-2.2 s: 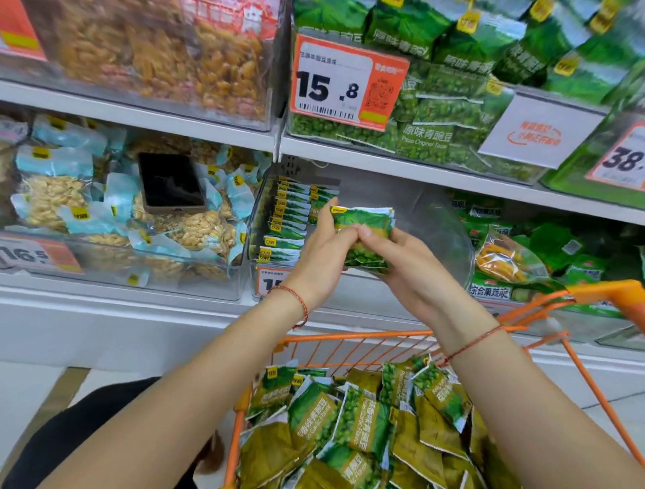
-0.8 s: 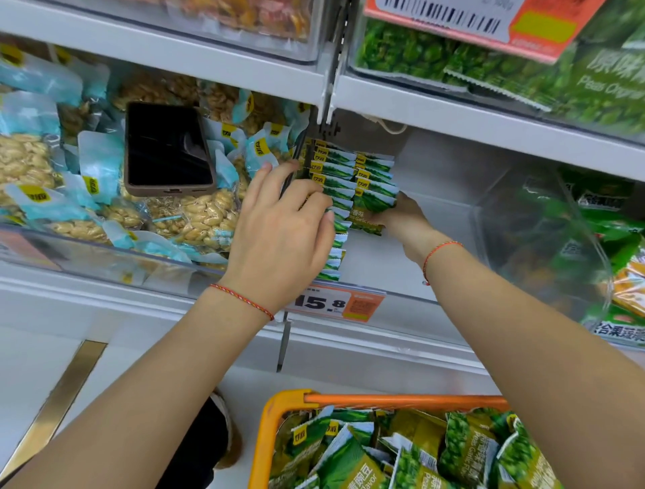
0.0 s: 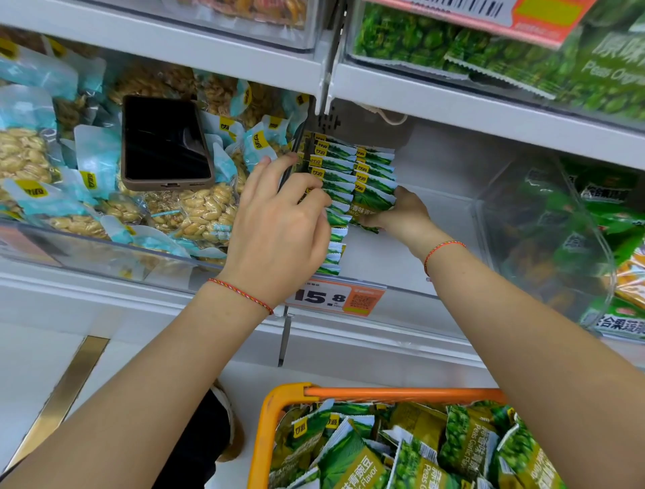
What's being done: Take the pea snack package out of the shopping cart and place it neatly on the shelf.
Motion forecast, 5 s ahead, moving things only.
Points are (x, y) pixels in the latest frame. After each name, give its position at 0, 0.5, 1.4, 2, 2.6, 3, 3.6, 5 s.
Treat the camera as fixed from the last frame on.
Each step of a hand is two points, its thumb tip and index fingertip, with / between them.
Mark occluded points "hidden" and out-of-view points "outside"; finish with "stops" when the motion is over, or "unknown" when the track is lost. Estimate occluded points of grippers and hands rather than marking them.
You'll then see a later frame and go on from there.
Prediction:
stack of green pea snack packets: hidden hidden hidden hidden (531, 469) (523, 473) outside outside
left hand: (315, 207)/(318, 203) (314, 208)/(318, 203) (313, 208)/(317, 203) (330, 214)/(332, 203) outside/(428, 438) outside outside outside/(567, 486)
right hand: (358, 218)/(373, 194) (363, 212)/(382, 189) (414, 142)/(369, 153) (431, 181)/(413, 182) (549, 487)/(550, 455) outside/(518, 423) outside outside

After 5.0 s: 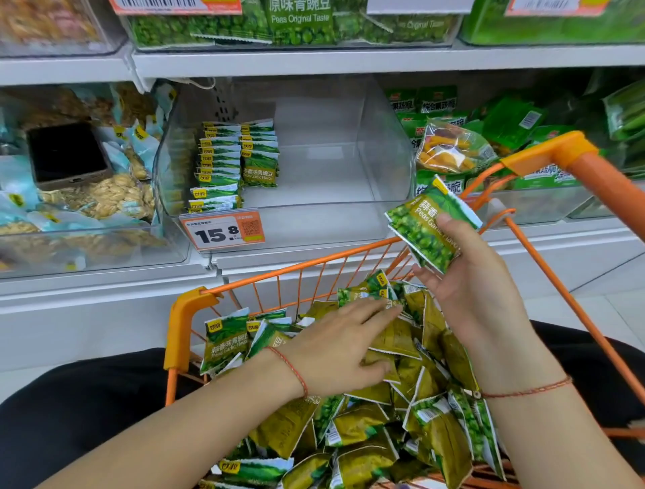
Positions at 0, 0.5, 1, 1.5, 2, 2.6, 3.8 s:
stack of green pea snack packets: (433, 224) (417, 244) (365, 256) (353, 249) (357, 247) (289, 162) (262, 184)
left hand: (393, 359)/(404, 297) (335, 272)/(342, 250) (339, 263)/(338, 226) (332, 251)/(337, 227) (341, 256)/(348, 230) (243, 174)/(260, 166) (186, 178)/(195, 174)
right hand: (438, 214)/(433, 207) (426, 223)/(416, 216) (373, 255)/(368, 242) (374, 250)/(368, 225) (344, 272)/(359, 228) (281, 168)/(292, 142) (256, 188)/(261, 180)

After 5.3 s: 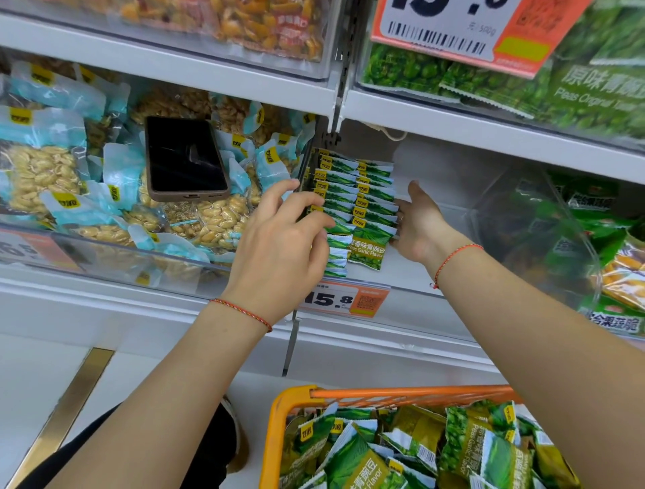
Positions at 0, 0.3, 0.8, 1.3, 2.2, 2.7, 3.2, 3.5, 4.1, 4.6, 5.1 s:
stack of green pea snack packets: hidden hidden (543, 486) (492, 462) (602, 479) outside (634, 458) (592, 457) (633, 475) outside (481, 269)
left hand: (317, 231)/(325, 228) (345, 216)/(357, 211) outside/(515, 479) (488, 460)/(473, 411) (558, 449)/(515, 425) outside (556, 471)/(547, 456) (557, 465)/(544, 469) (575, 481)/(518, 459) outside/(593, 439) (401, 249)/(399, 247)
right hand: (411, 182)/(375, 198) (440, 197)/(426, 195) outside/(546, 468) (497, 480)/(500, 446) (585, 470)/(543, 392) (623, 415)/(634, 409) (594, 436)/(582, 392) (565, 421)/(561, 397) outside/(583, 407) (623, 484)/(595, 408) (456, 283)/(460, 260)

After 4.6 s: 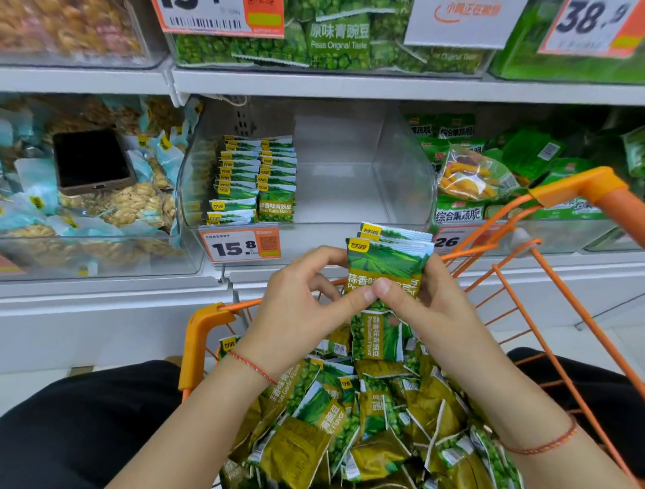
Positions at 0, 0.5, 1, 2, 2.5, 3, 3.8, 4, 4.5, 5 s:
stack of green pea snack packets: (387, 266) (303, 182) (286, 207) (273, 211) stops
stack of green pea snack packets: hidden hidden (353, 325) (353, 325) (353, 325) (353, 325) (373, 337) (367, 336) (387, 289) (407, 267)
left hand: (380, 290)/(368, 265) (225, 174)/(240, 179) (174, 154)/(193, 153) (188, 165)/(202, 162) (193, 170)/(207, 166) (200, 171)/(213, 174) (279, 366)/(295, 346) (299, 382)/(299, 359) (307, 371)/(314, 330) (330, 290)/(327, 215)
right hand: (370, 278)/(381, 251) (295, 199)/(298, 182) (279, 224)/(282, 211) (267, 221)/(294, 217) (268, 233)/(287, 239) (278, 211)/(303, 224) (372, 341)/(381, 308) (358, 340)/(368, 320) (382, 303)/(403, 260) (407, 265)/(400, 251)

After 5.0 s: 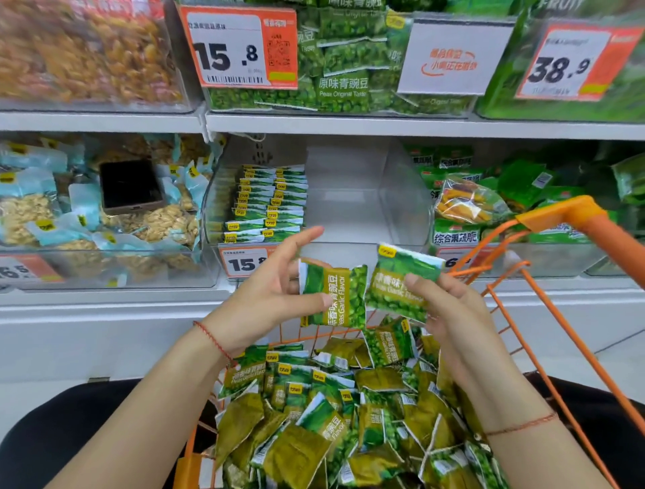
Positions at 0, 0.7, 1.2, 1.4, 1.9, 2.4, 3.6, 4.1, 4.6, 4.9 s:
stack of green pea snack packets: (403, 282) (368, 296) (427, 267) (423, 268) (424, 264) (398, 275) (375, 255) (319, 197) (288, 229) (283, 228)
green pea snack packet: hidden hidden hidden hidden (353, 318) (391, 278) (373, 256) (318, 198) (287, 229) (281, 228)
left hand: (332, 300)/(331, 234) (367, 283)/(357, 238) (351, 367)/(352, 333) (355, 368)/(360, 329) (371, 302)/(362, 306) (383, 268)/(372, 262) (360, 239)/(357, 226) (225, 188)/(243, 192) (209, 182)/(226, 185) (200, 183)/(217, 186)
right hand: (403, 280)/(398, 268) (374, 306)/(364, 278) (427, 264)/(428, 254) (422, 265)/(420, 254) (422, 262)/(423, 248) (402, 278)/(401, 259) (364, 275)/(377, 241) (308, 202)/(313, 193) (286, 240)/(290, 228) (278, 230)/(289, 234)

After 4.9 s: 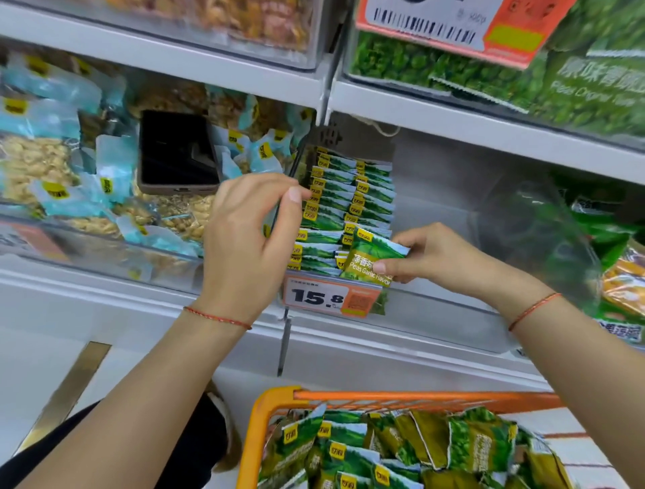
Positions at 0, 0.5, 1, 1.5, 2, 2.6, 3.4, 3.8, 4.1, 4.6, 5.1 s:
stack of green pea snack packets: (373, 260) (372, 274) (368, 285) stops
green pea snack packet: (372, 260) (376, 269) (416, 234) (384, 244) (394, 256) (359, 216) (304, 188) (308, 186) (307, 187) (308, 187) (312, 188)
left hand: (289, 184)/(308, 189) (300, 195)/(318, 202) (301, 199)/(316, 209) (290, 190)/(306, 200) (283, 189)/(300, 202) (371, 225)/(363, 208) (313, 193)/(304, 190) (315, 193)/(307, 190) (314, 192)/(304, 191) (316, 191)/(303, 195) (318, 196)/(306, 197)
right hand: (374, 268)/(375, 266) (372, 282)/(409, 278) (424, 239)/(412, 246) (394, 243)/(385, 259) (400, 251)/(389, 262) (374, 206)/(367, 215) (377, 250)/(386, 276) (365, 242)/(377, 263) (376, 257)/(379, 259) (380, 246)/(382, 262) (376, 235)/(376, 287)

